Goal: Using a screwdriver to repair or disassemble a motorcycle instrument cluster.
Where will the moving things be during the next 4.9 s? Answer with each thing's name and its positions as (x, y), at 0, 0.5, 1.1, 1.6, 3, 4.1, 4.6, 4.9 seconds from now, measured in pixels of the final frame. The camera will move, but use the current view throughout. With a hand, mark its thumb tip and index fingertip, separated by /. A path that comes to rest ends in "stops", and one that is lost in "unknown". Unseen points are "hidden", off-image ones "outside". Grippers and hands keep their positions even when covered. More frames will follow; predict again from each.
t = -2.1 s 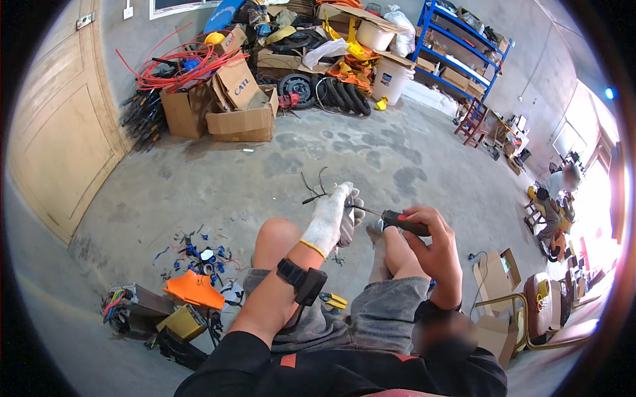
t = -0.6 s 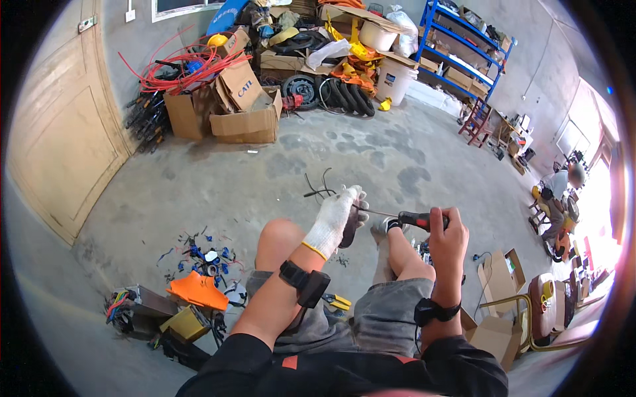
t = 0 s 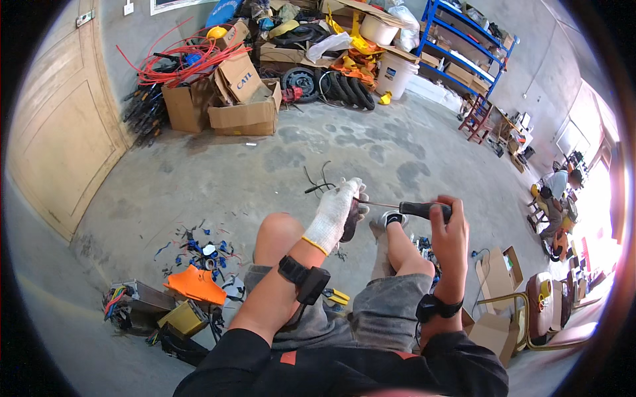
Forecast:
right hand: (430, 210)/(440, 199) (433, 203)/(437, 209) (430, 208)/(440, 203) (421, 213)/(426, 208) (427, 214)/(437, 209) (428, 211)/(440, 203) (429, 213)/(439, 207) (420, 223)/(430, 206)

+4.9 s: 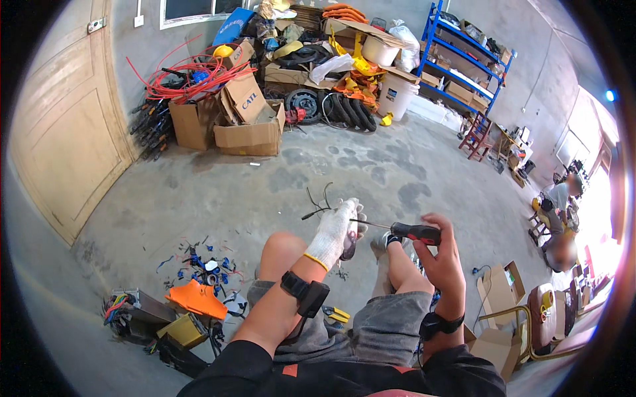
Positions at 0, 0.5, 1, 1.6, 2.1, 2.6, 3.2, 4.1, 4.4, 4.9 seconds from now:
left hand: (353, 202)/(358, 209) (351, 202)/(356, 209) (352, 201)/(358, 210) (353, 201)/(359, 210) (347, 200)/(356, 210) (342, 196)/(352, 206) stops
right hand: (417, 240)/(427, 224) (414, 245)/(422, 229) (421, 235)/(429, 226) (416, 236)/(431, 219) (423, 228)/(433, 228) (416, 235)/(427, 226) (412, 234)/(423, 218) (417, 229)/(431, 226) (405, 246)/(422, 218) (410, 242)/(426, 220)

